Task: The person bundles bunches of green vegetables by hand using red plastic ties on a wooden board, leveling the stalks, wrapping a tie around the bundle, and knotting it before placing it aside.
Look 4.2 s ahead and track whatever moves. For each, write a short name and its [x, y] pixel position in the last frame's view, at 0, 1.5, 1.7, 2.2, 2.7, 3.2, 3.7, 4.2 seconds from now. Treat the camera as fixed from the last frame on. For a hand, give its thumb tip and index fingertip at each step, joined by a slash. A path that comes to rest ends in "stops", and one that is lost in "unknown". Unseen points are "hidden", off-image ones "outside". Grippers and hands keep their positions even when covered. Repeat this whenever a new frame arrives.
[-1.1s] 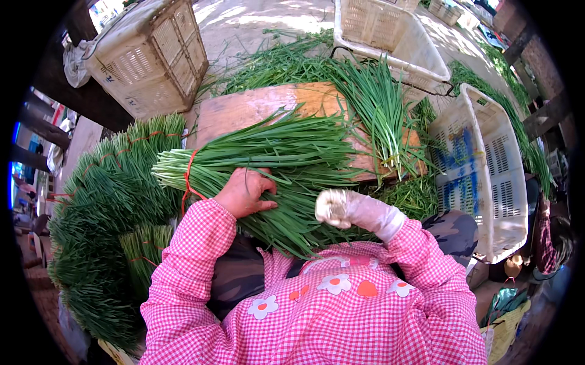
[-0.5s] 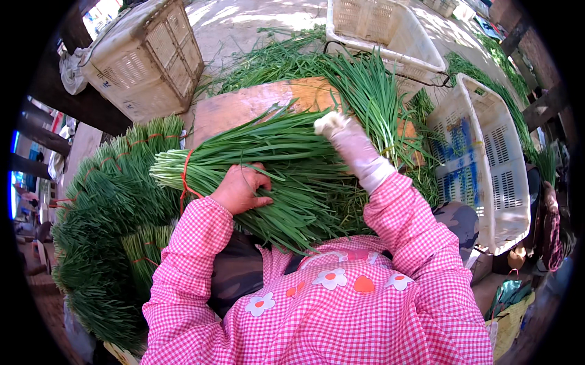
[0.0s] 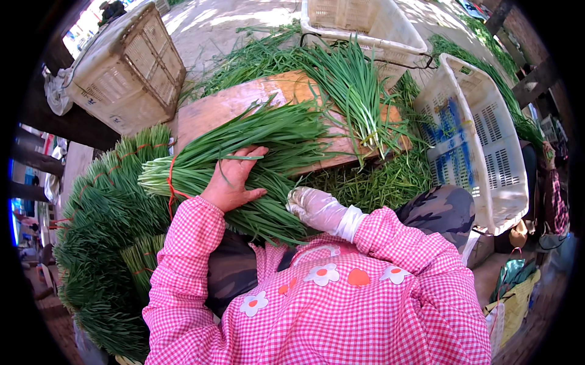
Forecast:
bunch of green chives with red tie: [249, 162] [244, 171] [245, 170] [243, 168] [241, 169] [239, 169] [238, 166] [242, 176]
left hand: [260, 189]/[263, 152] [254, 211]/[253, 190] [255, 211]/[255, 190] [254, 206]/[260, 179] [253, 205]/[260, 175] [254, 205]/[261, 174] [257, 203]/[263, 172] [252, 210]/[252, 187]
right hand: [290, 207]/[291, 203] [321, 152]/[331, 149] [350, 124]/[349, 130] [315, 157]/[321, 153] [335, 194]/[344, 197] [335, 170]/[333, 176] [275, 218]/[280, 214] [308, 181]/[308, 171]

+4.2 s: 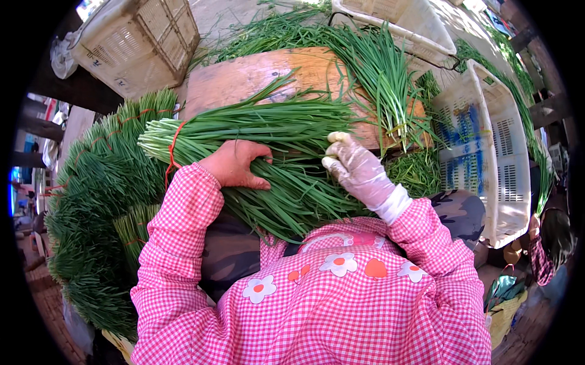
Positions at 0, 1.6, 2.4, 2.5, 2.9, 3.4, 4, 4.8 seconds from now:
bunch of green chives with red tie: [256, 148] [253, 150] [255, 151] [255, 152] [254, 153] [254, 152] [254, 153] [255, 166]
right hand: [327, 162]/[328, 152] [343, 115]/[338, 123] [355, 198]/[358, 194] [346, 197]/[352, 194] [319, 184]/[328, 185] [345, 165]/[351, 165] [339, 129]/[339, 128] [346, 205]/[343, 193]

